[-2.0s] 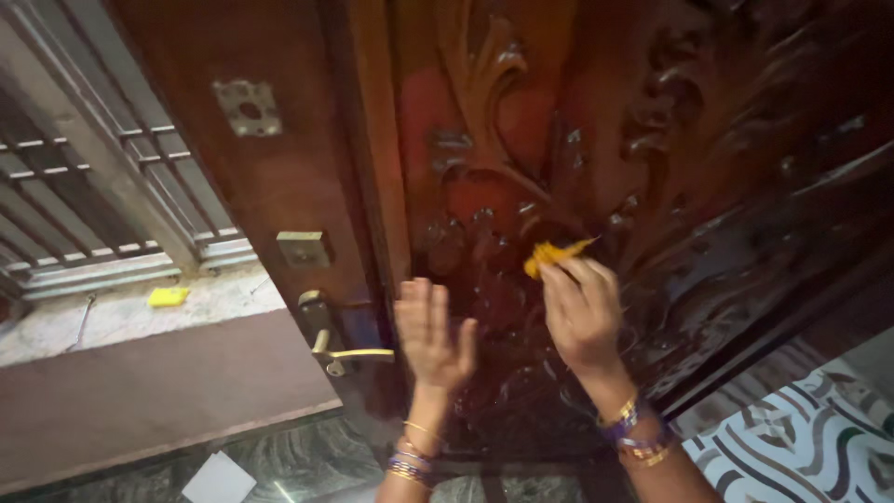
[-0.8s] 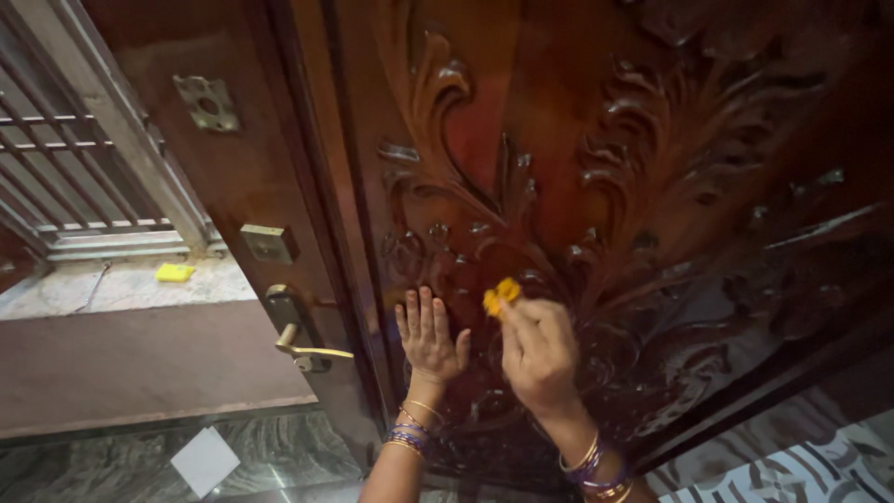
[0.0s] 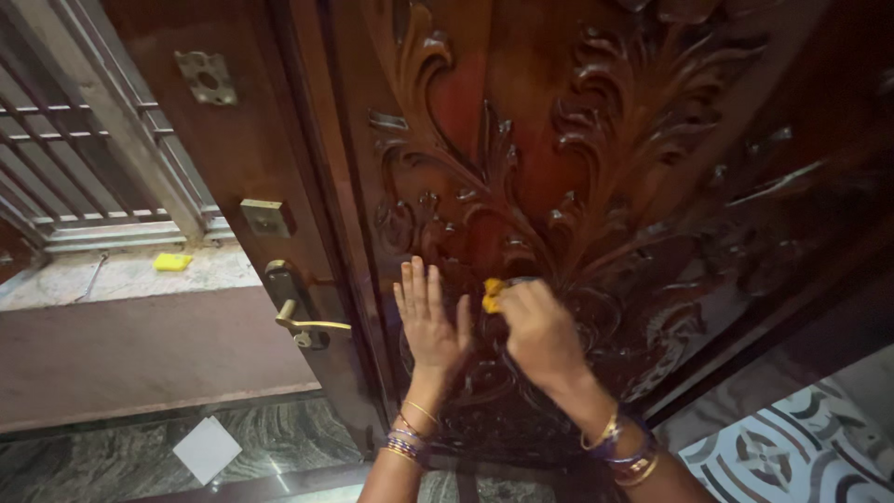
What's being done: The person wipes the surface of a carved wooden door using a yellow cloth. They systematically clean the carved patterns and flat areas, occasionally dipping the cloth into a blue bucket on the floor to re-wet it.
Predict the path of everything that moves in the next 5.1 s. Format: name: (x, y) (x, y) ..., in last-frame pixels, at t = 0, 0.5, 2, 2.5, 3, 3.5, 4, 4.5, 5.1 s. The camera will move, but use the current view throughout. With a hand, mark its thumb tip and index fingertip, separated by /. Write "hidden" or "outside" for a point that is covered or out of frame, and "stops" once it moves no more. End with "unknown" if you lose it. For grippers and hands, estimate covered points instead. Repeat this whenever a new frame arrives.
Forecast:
small yellow cloth: (493, 295) (542, 219) (571, 271) (569, 260) (546, 205) (576, 265) (567, 251) (529, 225) (534, 208)
left hand: (463, 297)/(428, 266) (505, 300)/(494, 266) (503, 305)/(497, 275) (504, 303)/(498, 274) (504, 301)/(498, 271) (505, 300)/(499, 270) (504, 301)/(498, 271) (501, 303)/(497, 272) (470, 261)/(466, 227)
right hand: (516, 308)/(504, 298) (538, 239)/(536, 218) (563, 283)/(564, 266) (571, 270)/(569, 258) (544, 228)/(549, 200) (573, 277)/(572, 263) (562, 270)/(564, 253) (534, 239)/(524, 220) (536, 215)/(530, 195)

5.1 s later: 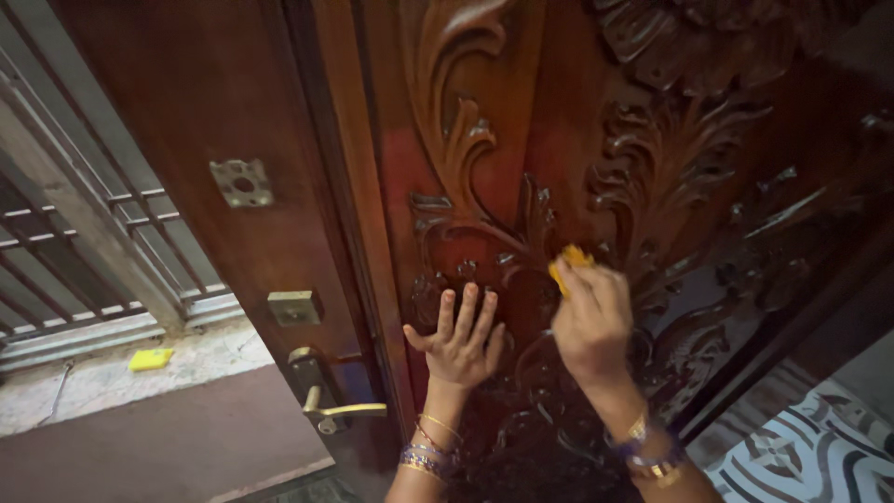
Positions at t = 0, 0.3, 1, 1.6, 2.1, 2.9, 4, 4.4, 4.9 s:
small yellow cloth: (568, 265) (579, 188) (532, 259) (480, 173) (426, 193) (433, 210) (397, 192) (411, 286) (390, 285)
left hand: (498, 321)/(490, 289) (500, 319)/(489, 287) (499, 321)/(490, 289) (499, 319)/(482, 287) (499, 319)/(470, 289) (498, 322)/(467, 293) (464, 328)/(430, 317) (459, 348)/(413, 337) (435, 379)/(390, 350)
right hand: (571, 271)/(563, 254) (573, 206)/(569, 186) (553, 269)/(529, 256) (496, 190)/(474, 170) (440, 203)/(422, 187) (431, 219)/(434, 208) (406, 219)/(402, 215) (419, 312)/(413, 306) (394, 294)/(395, 291)

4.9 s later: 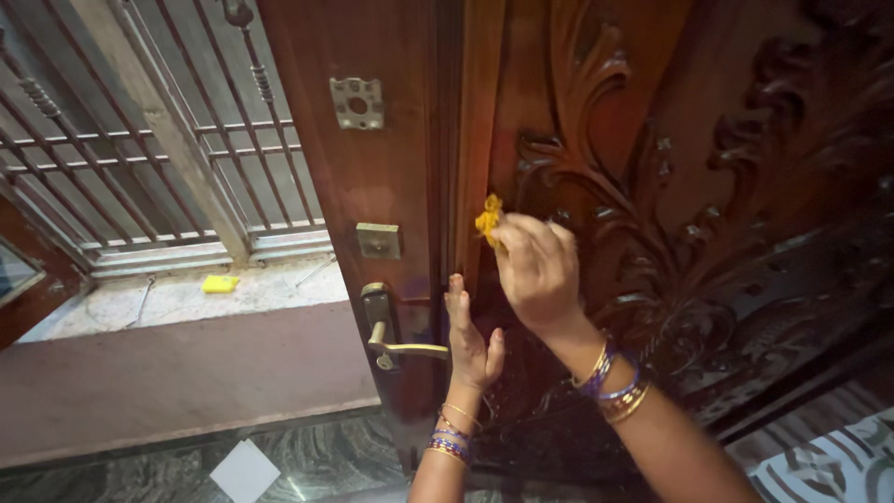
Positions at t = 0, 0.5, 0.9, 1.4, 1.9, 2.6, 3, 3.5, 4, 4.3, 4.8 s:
small yellow cloth: (489, 221) (477, 306) (506, 331) (498, 330) (491, 192) (489, 251) (493, 231) (492, 339) (499, 308) (503, 287) (488, 288)
left hand: (498, 327)/(463, 291) (469, 332)/(444, 274) (483, 333)/(457, 285) (495, 334)/(498, 312) (481, 324)/(443, 281) (480, 344)/(448, 281) (476, 344)/(451, 280) (476, 348)/(455, 279) (479, 343)/(452, 281) (481, 356)/(458, 282) (479, 358)/(458, 284)
right hand: (490, 231)/(496, 226) (480, 328)/(479, 316) (511, 337)/(518, 322) (497, 347)/(498, 318) (496, 211)/(491, 185) (497, 257)/(492, 247) (512, 230)/(501, 213) (501, 348)/(489, 338) (486, 348)/(483, 336) (513, 298)/(517, 282) (495, 294)/(498, 285)

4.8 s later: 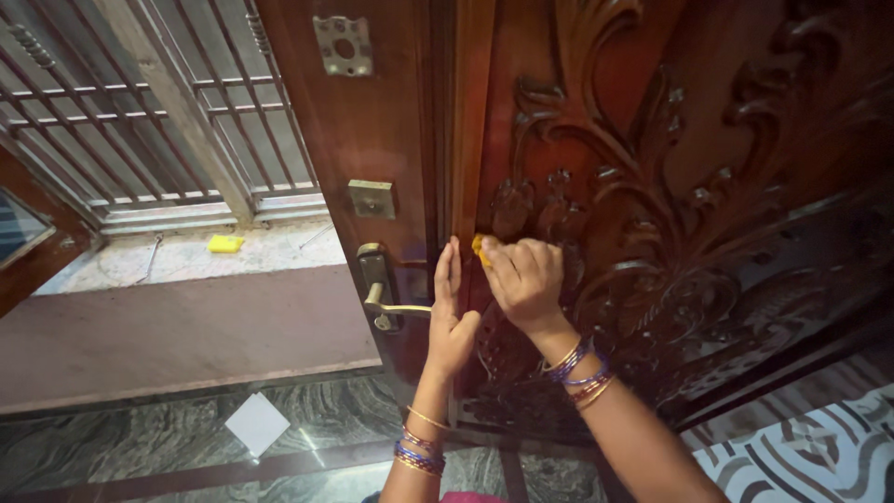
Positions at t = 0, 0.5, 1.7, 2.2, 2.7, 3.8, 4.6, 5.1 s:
small yellow cloth: (481, 249) (511, 248) (506, 251) (480, 302) (582, 239) (566, 307) (732, 345) outside
left hand: (472, 319)/(450, 244) (471, 318)/(446, 246) (474, 325)/(442, 247) (474, 320)/(447, 242) (517, 304)/(484, 251) (545, 312)/(526, 256) (590, 328)/(536, 284) (749, 314)/(741, 255)
right hand: (488, 255)/(491, 246) (515, 249)/(528, 254) (512, 263)/(515, 264) (484, 316)/(481, 304) (589, 252)/(589, 237) (589, 311)/(576, 298) (743, 344)/(745, 329) outside

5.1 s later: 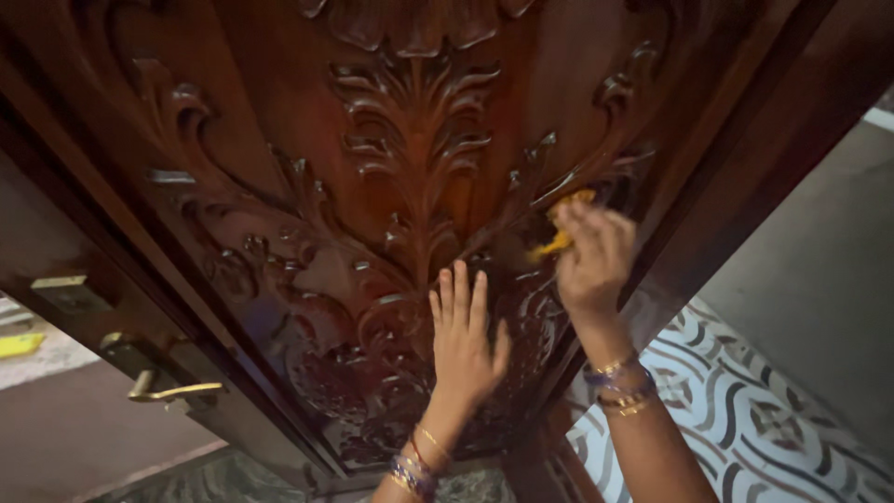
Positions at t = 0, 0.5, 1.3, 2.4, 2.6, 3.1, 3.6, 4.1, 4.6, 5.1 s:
small yellow cloth: (566, 221) (599, 201) (598, 206) (647, 162) (620, 173) (702, 68) (623, 136) (659, 89) (630, 136) (713, 3)
left hand: (501, 323)/(477, 273) (479, 276)/(478, 248) (475, 279)/(470, 252) (531, 258)/(522, 225) (558, 253)/(547, 216) (547, 250)/(539, 213) (544, 247)/(534, 210) (545, 249)/(537, 212) (546, 245)/(538, 207) (543, 241)/(536, 205)
right hand: (575, 230)/(571, 212) (591, 200)/(596, 184) (603, 195)/(598, 185) (661, 148)/(652, 139) (635, 157)/(627, 145) (698, 60)/(730, 27) (623, 141)/(643, 110) (681, 81)/(674, 78) (663, 129)/(655, 127) (773, 6)/outside

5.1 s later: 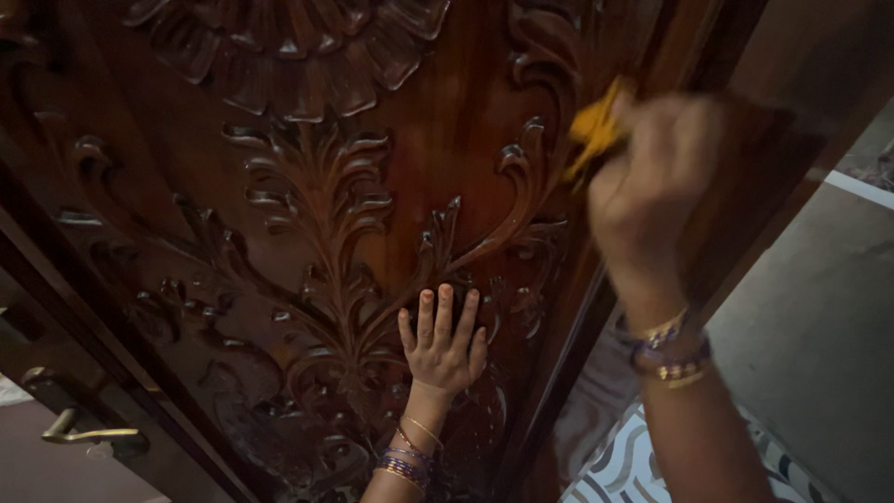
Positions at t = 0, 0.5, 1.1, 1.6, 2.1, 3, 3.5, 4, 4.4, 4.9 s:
small yellow cloth: (596, 129) (630, 59) (574, 250) (565, 269) (551, 353) (553, 308) (530, 389) (533, 375) (535, 371) (551, 342)
right hand: (648, 134)/(623, 122) (694, 67)/(658, 36) (597, 242)/(594, 257) (592, 269)/(580, 261) (580, 371)/(566, 352) (559, 316)/(560, 303) (547, 399)/(542, 402) (537, 377)/(540, 385) (545, 378)/(543, 383) (543, 345)/(554, 341)

